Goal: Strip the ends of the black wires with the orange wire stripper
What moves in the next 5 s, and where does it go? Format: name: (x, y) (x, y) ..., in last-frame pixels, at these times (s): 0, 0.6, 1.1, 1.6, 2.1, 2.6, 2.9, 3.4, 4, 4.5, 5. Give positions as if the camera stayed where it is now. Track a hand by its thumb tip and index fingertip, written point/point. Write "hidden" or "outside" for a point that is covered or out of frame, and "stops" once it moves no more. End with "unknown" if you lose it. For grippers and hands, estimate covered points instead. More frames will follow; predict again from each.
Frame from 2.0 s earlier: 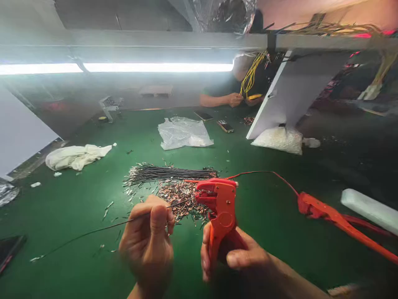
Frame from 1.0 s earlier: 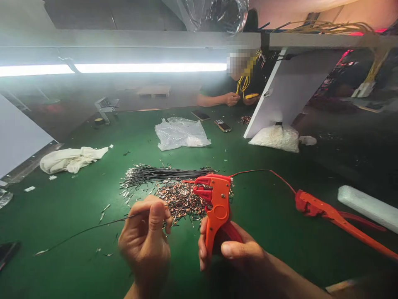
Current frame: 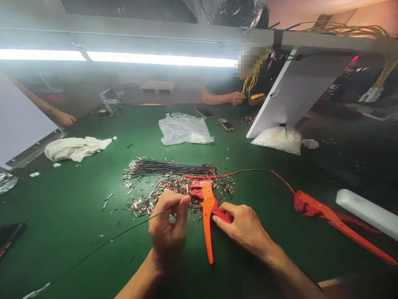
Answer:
single black wire: (118, 235) (149, 222) (203, 246) (207, 236) (207, 232) hidden hidden hidden hidden hidden (176, 244)
left hand: (185, 201)/(188, 205) (202, 211)/(205, 217) (215, 219)/(216, 215) (214, 216)/(218, 214) (212, 215)/(219, 209) (209, 209)/(217, 213) (209, 209)/(216, 213) (208, 208)/(215, 211) (207, 207)/(213, 213) (202, 203)/(209, 213) (194, 196)/(196, 211)
right hand: (216, 218)/(226, 226) (221, 204)/(216, 210) (218, 212)/(221, 221) (221, 205)/(218, 212) (222, 201)/(220, 210) (219, 200)/(217, 206) (220, 199)/(217, 205) (218, 197)/(216, 204) (218, 197)/(217, 203) (219, 194)/(219, 200) (220, 189)/(222, 192)

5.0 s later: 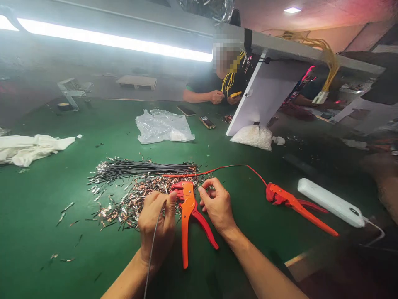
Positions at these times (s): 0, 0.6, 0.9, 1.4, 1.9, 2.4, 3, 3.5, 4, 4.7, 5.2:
orange wire stripper: (189, 206) (189, 206) (189, 206) (185, 212) (188, 206) (155, 179) (156, 192) (182, 186) (172, 174) (154, 190) (166, 182)
single black wire: (151, 253) (127, 249) (123, 261) (108, 261) (57, 241) (45, 253) (88, 255) hidden hidden (172, 222) (155, 231)
left hand: (173, 197)/(175, 213) (157, 194)/(163, 206) (156, 194)/(161, 206) (146, 186)/(154, 196) (132, 170)/(139, 181) (113, 174)/(127, 181) (132, 196)/(139, 204) (136, 222)/(142, 220) (138, 211)/(145, 209) (165, 232)/(166, 228) (119, 217)/(126, 213)
right hand: (201, 188)/(203, 190) (202, 194)/(203, 205) (200, 196)/(201, 202) (189, 202)/(193, 200) (195, 233)/(195, 209) (188, 221)/(169, 203) (179, 238)/(164, 212) (200, 195)/(184, 189) (184, 200)/(183, 181) (178, 214)/(170, 199) (182, 222)/(176, 197)

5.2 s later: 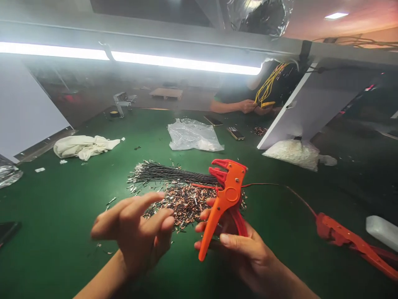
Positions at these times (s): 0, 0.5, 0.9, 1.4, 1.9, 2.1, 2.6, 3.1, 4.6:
orange wire stripper: (229, 197) (214, 212) (210, 219) (210, 213) (207, 215) (208, 215) (211, 215) (214, 212) (233, 191)
single black wire: (196, 244) (175, 253) (156, 260) hidden hidden hidden hidden hidden (169, 221)
left hand: (168, 221)/(169, 217) (164, 213)/(163, 224) (171, 214)/(167, 222) (185, 221)/(179, 228) (188, 220)/(186, 230) (191, 222)/(188, 230) (191, 221)/(190, 229) (195, 220)/(192, 230) (200, 209)/(200, 222)
right hand: (223, 240)/(215, 210) (212, 257)/(199, 223) (207, 264)/(194, 231) (209, 264)/(196, 235) (206, 266)/(196, 252) (204, 263)/(197, 252) (203, 251)/(201, 249) (209, 234)/(209, 249) (220, 218)/(218, 207)

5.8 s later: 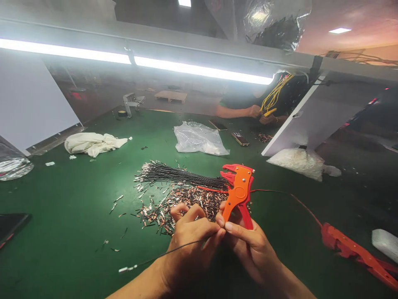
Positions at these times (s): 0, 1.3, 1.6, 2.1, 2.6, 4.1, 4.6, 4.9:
orange wire stripper: (239, 194) (237, 196) (237, 196) (229, 217) (234, 216) (228, 230) stops
single black wire: (174, 250) (175, 270) (179, 258) (116, 209) (139, 229) (133, 235) (128, 235) (129, 233)
left hand: (217, 227)/(221, 239) (221, 231)/(219, 236) (217, 228)/(221, 236) (185, 188)/(185, 197) (185, 200)/(190, 207) (184, 202)/(190, 211) (184, 203)/(188, 213) (186, 204)/(190, 215)
right hand: (227, 222)/(224, 208) (226, 227)/(223, 213) (229, 227)/(224, 213) (236, 261)/(212, 244) (241, 240)/(216, 249) (216, 288)/(208, 255) (224, 297)/(211, 264) (228, 288)/(212, 267)

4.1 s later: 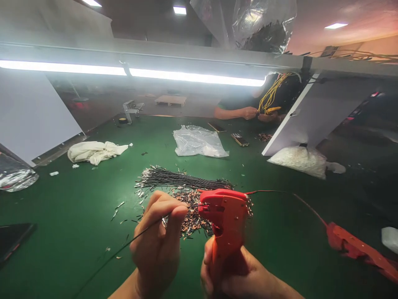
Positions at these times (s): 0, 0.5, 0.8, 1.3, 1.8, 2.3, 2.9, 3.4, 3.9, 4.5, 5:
orange wire stripper: (228, 234) (227, 236) (228, 235) (233, 231) (234, 227) (229, 229) (239, 214) (228, 231) (226, 232) (227, 232) (230, 231)
single black wire: (129, 243) (126, 243) (127, 240) (130, 240) (132, 240) (123, 237) (122, 196) (133, 192) (135, 193) (138, 191) (138, 192)
left hand: (180, 208)/(186, 216) (181, 208)/(185, 219) (183, 209)/(187, 220) (182, 209)/(188, 220) (185, 207)/(189, 218) (180, 203)/(185, 215) (185, 193)/(184, 211) (181, 191)/(179, 208) (184, 193)/(182, 211) (184, 193)/(180, 211) (186, 194)/(183, 217)
right hand: (217, 295)/(208, 260) outside/(211, 269) (227, 294)/(212, 272) (227, 293)/(221, 273) (232, 264)/(227, 267) (242, 265)/(213, 268) (234, 248)/(219, 236) (225, 285)/(208, 259) (224, 287)/(209, 267) (223, 285)/(210, 266) (219, 272)/(217, 276)

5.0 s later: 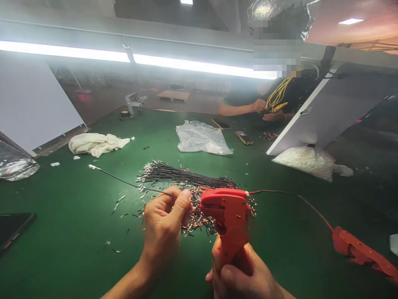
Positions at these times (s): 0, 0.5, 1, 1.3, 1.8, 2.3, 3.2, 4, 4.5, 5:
orange wire stripper: (234, 231) (235, 228) (234, 226) (231, 230) (230, 228) (230, 227) (229, 229) (238, 220) (235, 219) (271, 197)
single black wire: (140, 187) (140, 186) (145, 185) (154, 184) (161, 188) (160, 190) (164, 193) hidden hidden hidden
left hand: (190, 191)/(186, 215) (191, 191)/(186, 213) (192, 189)/(187, 210) (191, 189)/(188, 210) (191, 186)/(184, 200) (185, 182)/(183, 200) (188, 186)/(189, 200) (189, 184)/(190, 218) (198, 199)/(205, 193) (207, 212)/(219, 214)
right hand: (222, 273)/(219, 276) (226, 266)/(227, 272) (231, 264)/(226, 273) (230, 270)/(222, 282) (226, 269)/(218, 278) (228, 266)/(214, 267) (225, 271)/(213, 271) (228, 243)/(226, 258) (236, 248)/(223, 259) (245, 217)/(239, 210)

